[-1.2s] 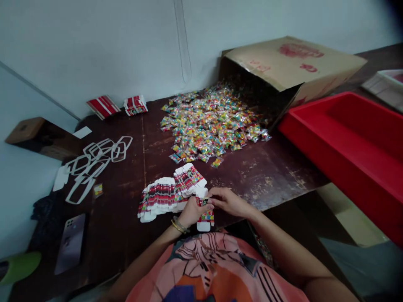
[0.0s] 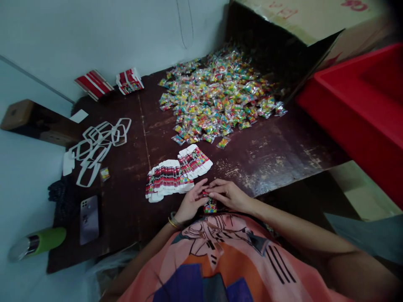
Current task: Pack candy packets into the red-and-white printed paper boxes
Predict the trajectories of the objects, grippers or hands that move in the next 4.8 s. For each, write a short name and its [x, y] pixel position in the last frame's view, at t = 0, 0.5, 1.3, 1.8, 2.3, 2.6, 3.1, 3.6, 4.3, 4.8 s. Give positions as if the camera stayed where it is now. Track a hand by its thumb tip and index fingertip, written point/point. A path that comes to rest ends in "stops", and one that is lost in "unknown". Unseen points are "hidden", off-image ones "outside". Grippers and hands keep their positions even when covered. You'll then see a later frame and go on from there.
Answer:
red-and-white printed paper box: [210, 202] [199, 194] [204, 180] [208, 185] [209, 186] [208, 186] [225, 195] hidden hidden hidden
red-and-white printed paper box: hidden hidden hidden hidden hidden hidden hidden [200, 159] [212, 188] [216, 200]
clear packet of colorful candy: [224, 143] [225, 149] [220, 179] [206, 180] hidden hidden hidden hidden hidden hidden
left hand: [211, 203]/[209, 181] [193, 199]/[196, 192] [211, 186]/[209, 179] [217, 187]/[214, 178] [210, 181]/[215, 180] [208, 178]/[216, 176] [218, 194]/[222, 180] [200, 180]/[204, 181] [222, 191]/[219, 190] [214, 190]/[215, 198]
right hand: [211, 198]/[204, 196] [228, 154]/[223, 149] [218, 186]/[214, 179] [210, 176]/[207, 176] [212, 184]/[210, 180] [213, 178]/[207, 176] [229, 189]/[221, 189] [208, 167]/[205, 167] [216, 187]/[220, 186] [221, 190]/[218, 190]

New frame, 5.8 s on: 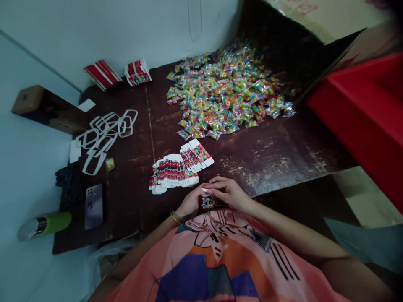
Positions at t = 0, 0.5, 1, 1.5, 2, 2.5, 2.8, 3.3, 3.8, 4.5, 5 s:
red-and-white printed paper box: [207, 200] [208, 200] [191, 197] [214, 181] [214, 179] [211, 183] [214, 184] hidden hidden hidden hidden
red-and-white printed paper box: hidden hidden hidden hidden hidden hidden hidden [203, 153] [209, 178] [216, 184] [219, 193]
clear packet of colorful candy: hidden hidden [221, 149] [219, 174] hidden hidden hidden hidden hidden hidden hidden
left hand: [208, 192]/[214, 186] [207, 198]/[212, 183] [189, 201]/[189, 193] [218, 191]/[219, 177] [212, 171]/[220, 176] [214, 177]/[222, 173] [220, 185]/[223, 170] [204, 175]/[205, 175] [215, 180]/[216, 177] [217, 176]/[211, 170] [216, 184]/[214, 174]
right hand: [209, 189]/[205, 193] [213, 194]/[204, 191] [223, 151]/[220, 148] [221, 168]/[222, 168] [222, 170]/[219, 162] [220, 177]/[212, 173] [222, 182]/[215, 173] [213, 167]/[207, 158] [212, 183]/[208, 175] [220, 177]/[220, 169] [218, 187]/[216, 185]

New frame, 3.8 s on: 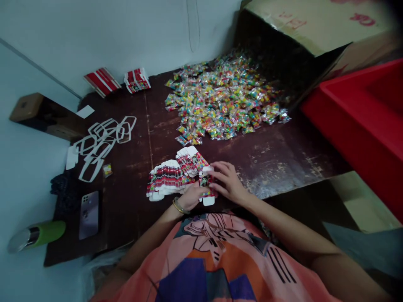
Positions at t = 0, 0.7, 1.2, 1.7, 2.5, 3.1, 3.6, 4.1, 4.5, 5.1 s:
red-and-white printed paper box: [207, 185] [214, 192] [217, 201] [213, 206] [216, 176] [216, 186] [217, 185] [213, 187] [213, 188] hidden
clear packet of colorful candy: hidden hidden hidden hidden [240, 148] [220, 172] hidden hidden hidden hidden
left hand: [213, 188]/[215, 184] [216, 184]/[209, 177] [214, 191]/[213, 181] [215, 198]/[210, 182] [220, 180]/[218, 170] [223, 191]/[222, 179] [215, 178]/[222, 179] [213, 177]/[220, 178] [218, 186]/[220, 176] [206, 185]/[207, 189]
right hand: [211, 191]/[206, 182] [219, 184]/[219, 176] [217, 195]/[214, 192] [211, 199]/[206, 193] [240, 149]/[238, 146] [220, 172]/[220, 171] [226, 174]/[224, 171] [218, 181]/[211, 180] [220, 179]/[214, 178] [209, 176]/[205, 165]

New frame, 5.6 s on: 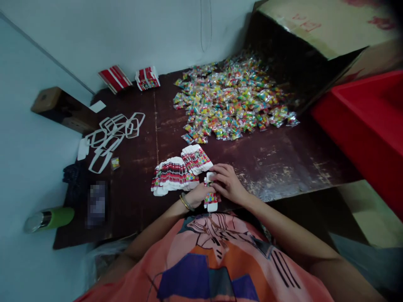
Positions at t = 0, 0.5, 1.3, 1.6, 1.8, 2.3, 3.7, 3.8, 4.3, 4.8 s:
red-and-white printed paper box: [212, 193] [219, 195] [217, 202] [216, 204] [212, 206] [212, 204] [202, 204] [196, 205] [211, 184] [215, 188]
clear packet of colorful candy: hidden hidden hidden hidden hidden hidden [230, 136] [232, 135] [233, 169] [222, 176]
left hand: [221, 193]/[221, 194] [226, 196]/[220, 198] [217, 196]/[215, 187] [216, 198]/[214, 183] [212, 198]/[211, 180] unknown
right hand: [213, 185]/[210, 181] [218, 187]/[216, 189] [222, 189]/[221, 187] [216, 199]/[213, 195] [212, 198]/[208, 199] [213, 196]/[209, 195] [228, 144]/[226, 138] [231, 140]/[231, 133] [240, 180]/[234, 173] [227, 173]/[229, 174]

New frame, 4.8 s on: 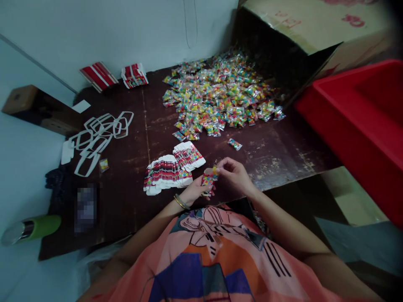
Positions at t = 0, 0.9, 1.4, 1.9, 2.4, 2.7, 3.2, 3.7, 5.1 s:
red-and-white printed paper box: [208, 184] [206, 184] [223, 187] hidden hidden hidden hidden hidden hidden
red-and-white printed paper box: hidden hidden hidden [193, 155] [192, 179] [202, 186] [207, 187] [212, 199] [196, 196]
clear packet of colorful candy: [235, 144] [235, 144] [235, 144] [235, 144] [235, 144] [235, 144] [235, 144] [235, 144] [232, 158]
left hand: [214, 187]/[212, 179] [207, 176]/[215, 174] [219, 185]/[221, 177] [200, 180]/[203, 181] [199, 178]/[202, 174] [212, 187]/[210, 186] [207, 181]/[202, 175] [212, 188]/[213, 187] [195, 197]/[194, 192]
right hand: [218, 168]/[221, 168] [212, 175]/[205, 174] [228, 180]/[222, 178] [198, 166]/[192, 156] [201, 189]/[195, 183] [203, 183]/[204, 181] [212, 179]/[213, 175] [215, 192]/[213, 188] [236, 165]/[230, 157]

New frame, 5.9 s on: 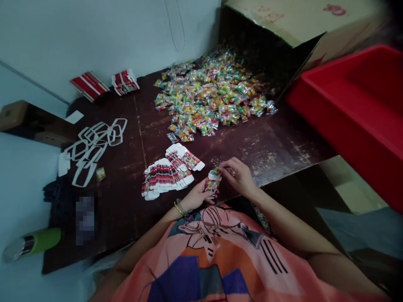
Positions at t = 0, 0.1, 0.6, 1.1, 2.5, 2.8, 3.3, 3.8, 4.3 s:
red-and-white printed paper box: hidden hidden hidden hidden [191, 160] [187, 178] [200, 186] [207, 186] [212, 196]
left hand: [215, 194]/[216, 179] [213, 192]/[214, 179] [206, 177]/[216, 182] [208, 178]/[215, 175] [193, 180]/[197, 187] [191, 177]/[197, 176] [209, 191]/[209, 191] [208, 183]/[201, 175] [212, 196]/[213, 193]
right hand: [220, 172]/[217, 173] [217, 172]/[215, 173] [216, 177]/[212, 168] [212, 177]/[207, 174] [199, 172]/[194, 166] [199, 188]/[193, 184] [200, 188]/[204, 186] [215, 176]/[217, 176] [214, 188]/[212, 185]

